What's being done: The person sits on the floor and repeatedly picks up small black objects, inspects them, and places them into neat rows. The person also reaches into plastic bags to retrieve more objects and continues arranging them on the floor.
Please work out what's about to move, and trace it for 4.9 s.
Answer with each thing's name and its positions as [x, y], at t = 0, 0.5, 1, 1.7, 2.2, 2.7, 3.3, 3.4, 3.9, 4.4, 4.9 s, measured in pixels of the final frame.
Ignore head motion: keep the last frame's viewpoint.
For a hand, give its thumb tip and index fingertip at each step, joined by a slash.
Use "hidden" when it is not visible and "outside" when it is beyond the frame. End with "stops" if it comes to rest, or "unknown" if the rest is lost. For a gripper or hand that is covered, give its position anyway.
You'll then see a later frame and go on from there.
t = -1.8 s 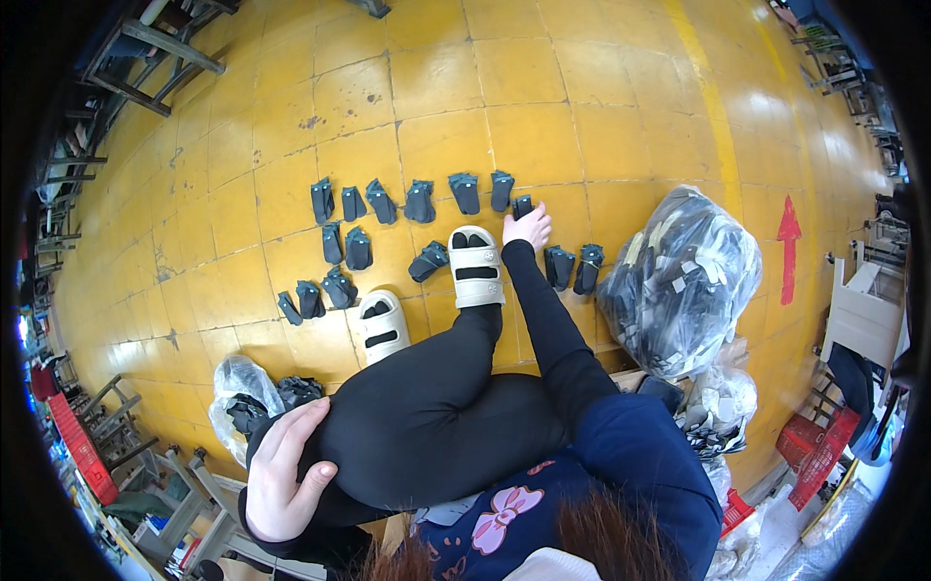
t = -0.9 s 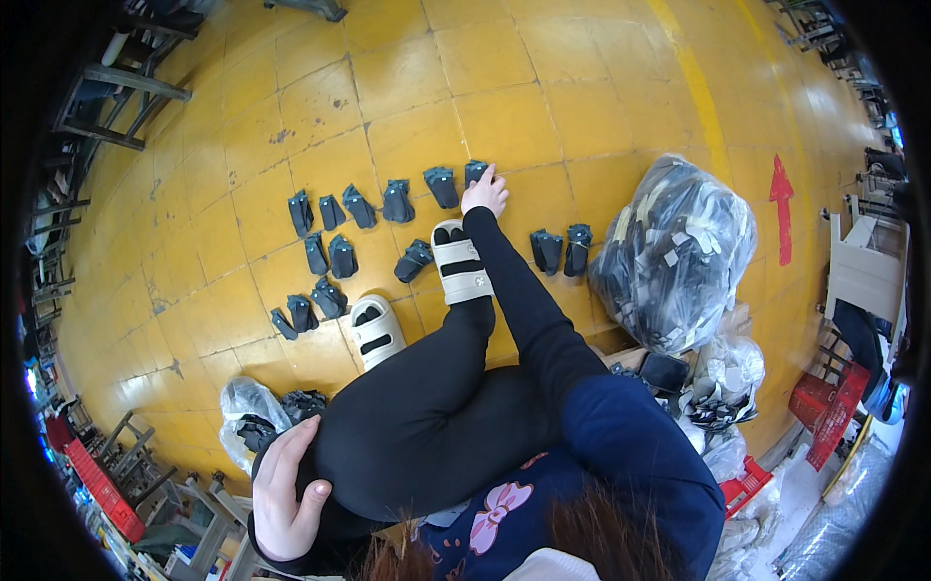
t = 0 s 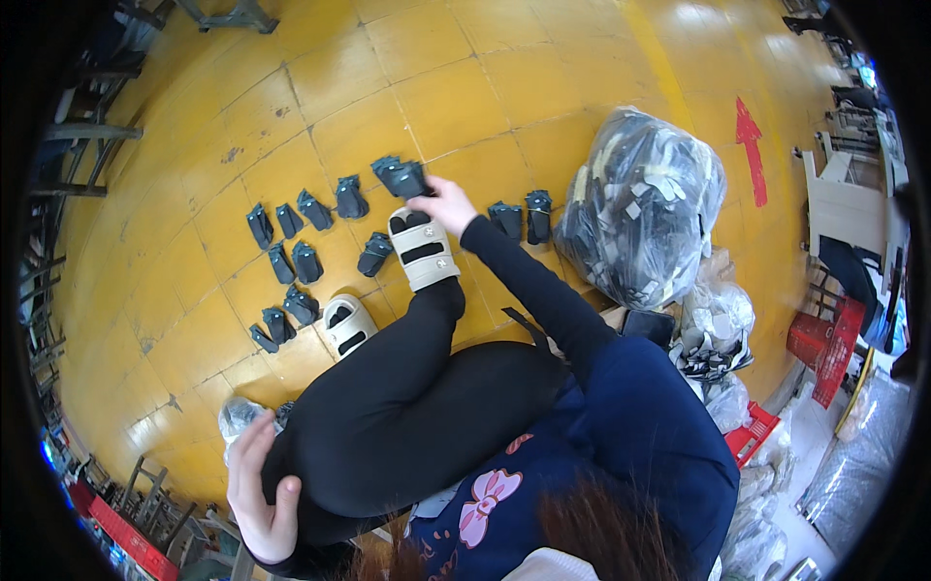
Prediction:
stack of black leather pieces: [407, 180] [276, 357] [249, 361] [264, 367] [263, 381] [255, 371] [200, 339] [202, 336] [237, 342] [241, 347] [244, 358]
left hand: [297, 473]/[267, 425] [288, 370]/[291, 322] [245, 365]/[273, 348] [280, 388]/[294, 360] [288, 400]/[305, 367] [258, 382]/[284, 341] [218, 357]/[214, 286] [216, 364]/[214, 291] [231, 370]/[254, 309] [278, 388]/[280, 328] [302, 411]/[287, 358]
right hand: [412, 206]/[416, 198] [391, 399]/[367, 318] [561, 465]/[565, 456] [573, 458]/[575, 450] [590, 451]/[589, 444] [598, 432]/[593, 426] [529, 260]/[532, 258] [531, 260]/[536, 255] [532, 274]/[533, 269] [527, 261]/[526, 255] [523, 260]/[517, 257]

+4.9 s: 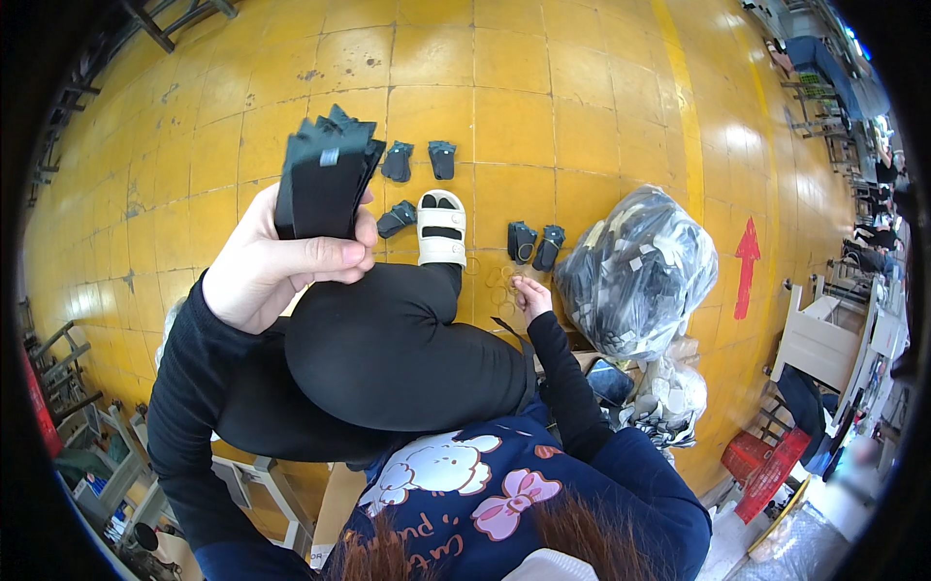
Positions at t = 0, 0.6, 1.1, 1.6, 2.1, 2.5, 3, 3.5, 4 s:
stack of black leather pieces: [326, 182] [346, 193] [345, 183] [329, 183] [333, 183] [339, 177] [351, 176] [369, 182] [365, 193]
left hand: [356, 253]/[359, 208] [363, 227]/[362, 212] [360, 227]/[361, 196] [345, 221]/[354, 197] [346, 219]/[357, 200] [353, 210]/[359, 193] [368, 229]/[364, 188] [382, 252]/[381, 170] [380, 241]/[377, 164]
right hand: [519, 280]/[514, 276] [519, 283]/[512, 275] [514, 284]/[506, 278] [515, 282]/[508, 277] [517, 284]/[521, 282] [518, 260]/[526, 259] [512, 244]/[517, 249] [464, 195]/[472, 116] [384, 201]/[408, 122]

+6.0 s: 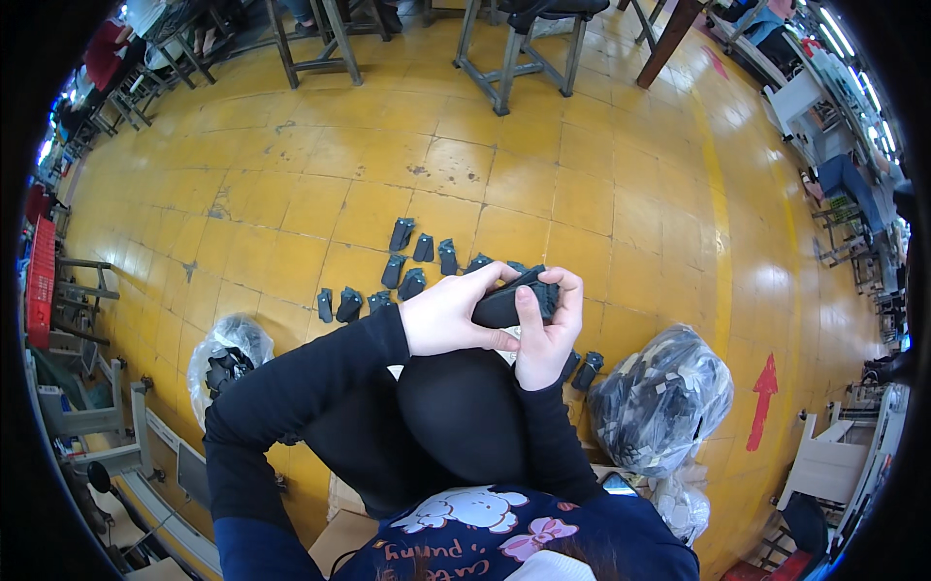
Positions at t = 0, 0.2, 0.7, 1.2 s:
stack of black leather pieces: [515, 301] [518, 286] [535, 303] [504, 224]
yellow rubber band: hidden hidden [528, 302] [526, 260]
left hand: [514, 339]/[516, 287] [510, 308]/[517, 274] [502, 315]/[527, 285] [482, 243]/[495, 214]
right hand: [520, 290]/[541, 279] [552, 284]/[572, 267] [508, 318]/[568, 260] [603, 283]/[592, 257]

